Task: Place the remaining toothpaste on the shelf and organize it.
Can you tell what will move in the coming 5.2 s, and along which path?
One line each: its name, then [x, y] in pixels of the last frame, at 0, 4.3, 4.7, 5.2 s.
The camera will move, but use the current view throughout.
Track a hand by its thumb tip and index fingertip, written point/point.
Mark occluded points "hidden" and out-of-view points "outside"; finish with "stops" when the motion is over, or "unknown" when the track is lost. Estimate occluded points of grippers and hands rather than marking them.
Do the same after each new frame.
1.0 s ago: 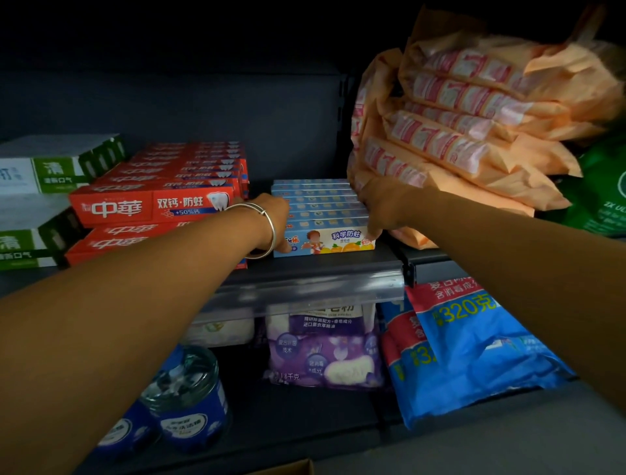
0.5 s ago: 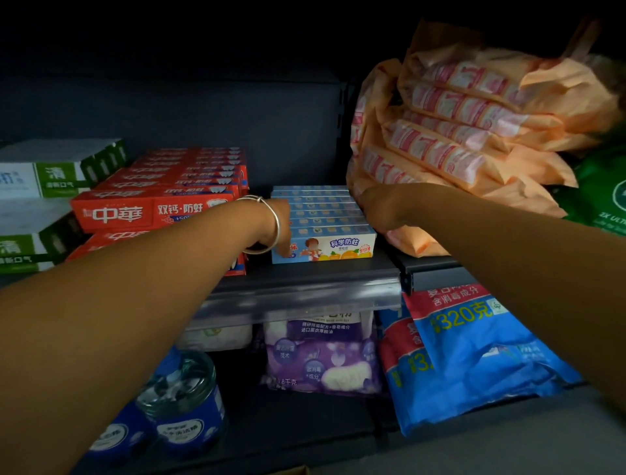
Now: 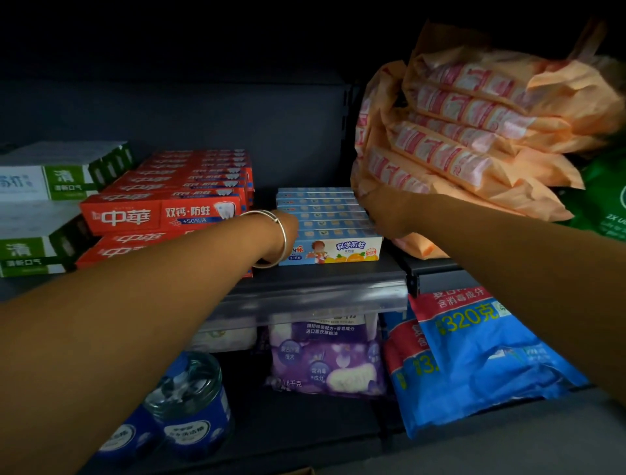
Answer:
left hand: [277, 251]/[277, 239] [270, 221]/[268, 220] [275, 226]/[274, 223] [276, 243]/[280, 227]
right hand: [360, 223]/[359, 203] [352, 198]/[362, 194] [353, 202]/[361, 196] [364, 216]/[363, 198]

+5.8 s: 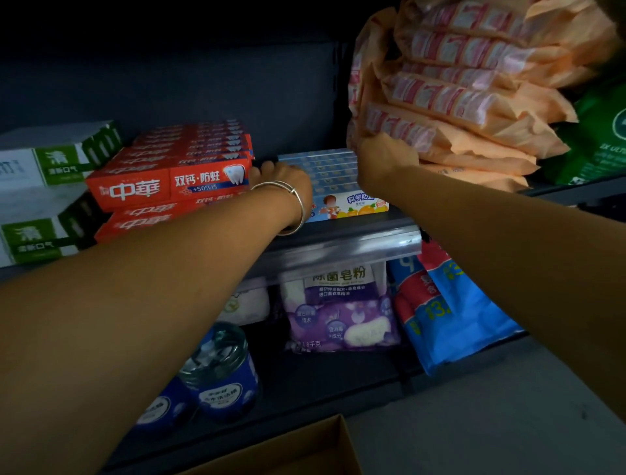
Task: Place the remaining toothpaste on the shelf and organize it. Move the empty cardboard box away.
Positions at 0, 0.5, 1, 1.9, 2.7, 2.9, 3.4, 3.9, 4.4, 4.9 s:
empty brown cardboard box: [289, 452] [289, 452] [289, 452] [289, 452] [285, 461] [298, 462] [325, 473] [362, 459] [441, 474] outside
left hand: [294, 203]/[290, 175] [294, 266]/[282, 219] [250, 462]/[228, 415] outside outside outside outside [277, 465]/[274, 452] [370, 431]/[373, 407] outside
right hand: [373, 165]/[367, 157] [335, 264]/[353, 243] [324, 461]/[355, 430] outside outside outside outside outside outside unknown

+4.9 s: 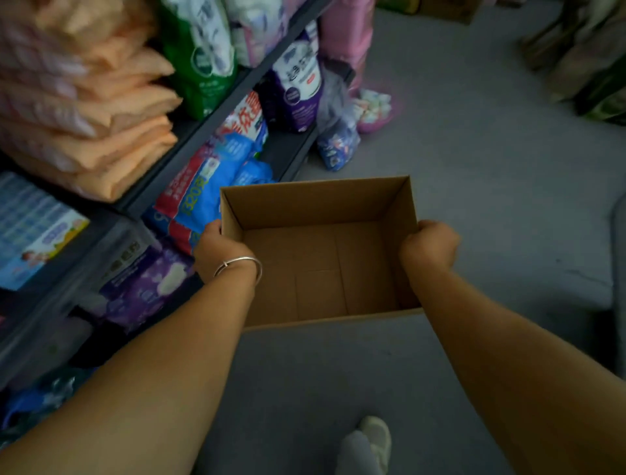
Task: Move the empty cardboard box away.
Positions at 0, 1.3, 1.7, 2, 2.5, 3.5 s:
empty brown cardboard box: [323, 253] outside outside outside outside outside
left hand: [221, 240]/[220, 223] outside outside outside outside outside
right hand: [425, 243]/[410, 242] outside outside outside outside outside

